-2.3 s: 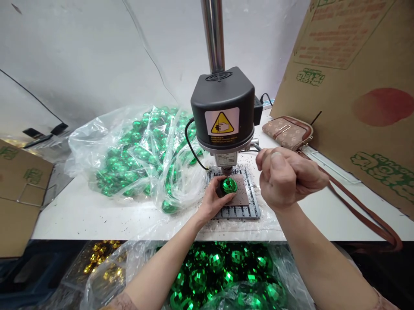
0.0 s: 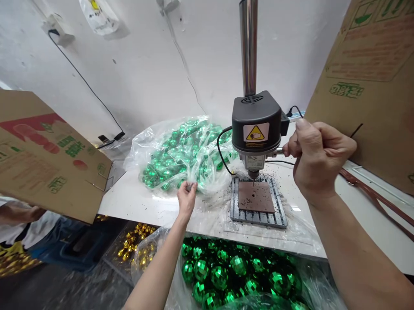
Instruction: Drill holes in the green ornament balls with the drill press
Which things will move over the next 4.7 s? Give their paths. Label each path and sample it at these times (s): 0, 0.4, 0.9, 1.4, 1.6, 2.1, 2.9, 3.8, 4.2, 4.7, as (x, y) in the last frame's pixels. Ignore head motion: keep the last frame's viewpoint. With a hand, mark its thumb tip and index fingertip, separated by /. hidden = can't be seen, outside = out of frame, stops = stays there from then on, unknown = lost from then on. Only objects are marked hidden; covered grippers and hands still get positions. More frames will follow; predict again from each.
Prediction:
green faceted ornament ball: hidden hidden hidden hidden hidden hidden (211, 186) (229, 184) (235, 185) (245, 184)
left hand: (196, 181)/(192, 187) (191, 192)/(185, 191) (213, 178)/(218, 174) (210, 186)/(210, 184) (206, 187)/(207, 187) (206, 189)/(210, 186) (213, 192)/(213, 181) (227, 182)/(226, 173) (235, 180)/(234, 176) (247, 183)/(242, 176)

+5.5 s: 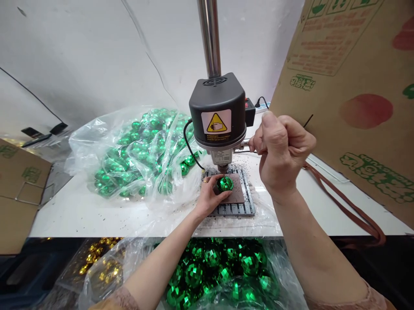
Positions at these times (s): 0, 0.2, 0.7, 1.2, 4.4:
left hand: (230, 191)/(224, 176) (230, 190)/(223, 176) (230, 191)/(224, 176) (230, 191)/(224, 177) (186, 171)/(186, 161)
right hand: (266, 115)/(269, 150) (264, 127)/(268, 161) (261, 149)/(273, 176) (259, 159)/(276, 181) (260, 105)/(265, 140)

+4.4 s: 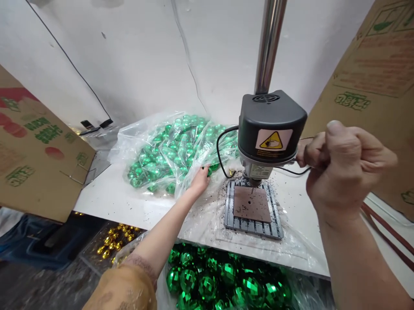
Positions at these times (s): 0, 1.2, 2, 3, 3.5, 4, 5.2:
drill press feed lever: (295, 158) (303, 162) (302, 161) (300, 164) (298, 165) stops
green faceted ornament ball: (206, 171) (244, 193) (249, 197) (252, 197) (253, 197) (252, 198) hidden
left hand: (209, 176)/(211, 166) (248, 196)/(245, 184) (257, 204)/(250, 188) (259, 205)/(250, 189) (259, 205)/(251, 189) (259, 205)/(250, 189) (228, 309)/(231, 279)
right hand: (329, 124)/(327, 160) (341, 123)/(333, 160) (343, 122)/(330, 158) (325, 162)/(328, 193) (318, 173)/(332, 202) (308, 185)/(325, 210) (336, 127)/(336, 164)

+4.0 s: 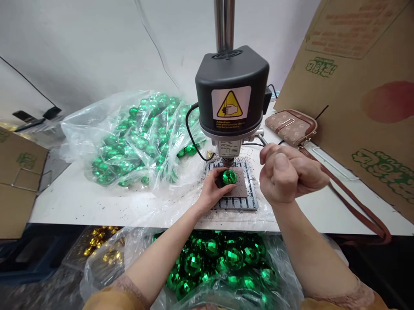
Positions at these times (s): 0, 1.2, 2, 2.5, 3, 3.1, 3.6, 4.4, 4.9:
drill press feed lever: (263, 140) (259, 140) (261, 134) (264, 136) (269, 134) (269, 134) (269, 134) (265, 139) (266, 140)
green faceted ornament ball: (190, 150) (190, 150) (192, 148) (209, 178) (224, 176) (226, 177) (230, 179) stops
left hand: (235, 185)/(227, 170) (212, 280)/(212, 255) (199, 150)/(196, 147) (211, 178)/(207, 167) (228, 181)/(221, 167) (230, 183)/(223, 168) (234, 185)/(227, 169) stops
right hand: (272, 159)/(288, 182) (297, 84)/(297, 132) (293, 94)/(288, 139) (298, 90)/(291, 140) (298, 90)/(291, 141) (298, 89)/(293, 140) (292, 116)/(290, 160) (279, 149)/(289, 177) (275, 152)/(283, 180)

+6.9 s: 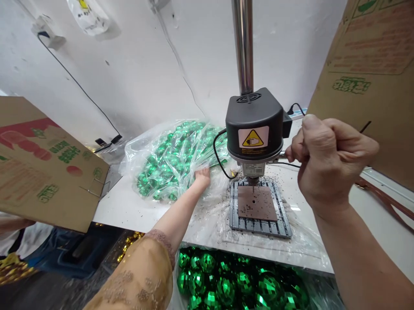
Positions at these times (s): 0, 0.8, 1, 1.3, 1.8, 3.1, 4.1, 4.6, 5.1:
green faceted ornament ball: hidden (237, 195) (239, 193) (245, 190) (250, 191) (256, 196) (243, 199) hidden hidden
left hand: (211, 173)/(212, 166) (241, 192)/(232, 187) (243, 193)/(236, 182) (247, 191)/(238, 184) (253, 195)/(244, 184) (262, 204)/(253, 188) (250, 205)/(243, 193) (199, 274)/(204, 254) (219, 168)/(222, 165)
right hand: (306, 119)/(306, 156) (306, 117)/(311, 154) (308, 117)/(312, 154) (309, 118)/(312, 153) (314, 119)/(314, 153) (303, 162)/(324, 194) (306, 116)/(316, 152) (307, 117)/(315, 149) (306, 121)/(306, 151)

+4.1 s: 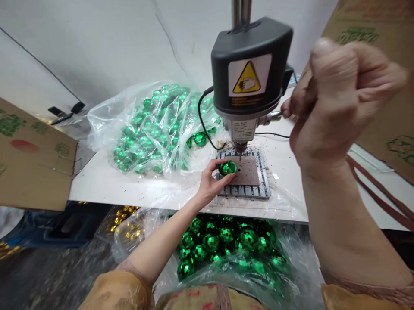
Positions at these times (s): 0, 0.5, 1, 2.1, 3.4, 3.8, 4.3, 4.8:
drill press feed lever: (277, 115) (274, 119) (274, 114) (289, 109) (283, 117) (283, 120) (284, 116) (277, 119)
green faceted ornament ball: (201, 139) (201, 139) (198, 142) (234, 162) (241, 165) (241, 166) (241, 166) (207, 230)
left hand: (234, 174)/(228, 164) (185, 236)/(190, 220) (204, 141)/(207, 138) (237, 165)/(229, 155) (247, 173)/(238, 159) (246, 173)/(238, 159) (248, 172)/(238, 159) (209, 241)/(212, 221)
right hand: (319, 44)/(318, 101) (321, 44)/(317, 99) (317, 53)/(306, 102) (320, 40)/(315, 105) (306, 113)/(306, 151) (299, 126)/(307, 157) (306, 104)/(301, 146) (396, 21)/(314, 96)

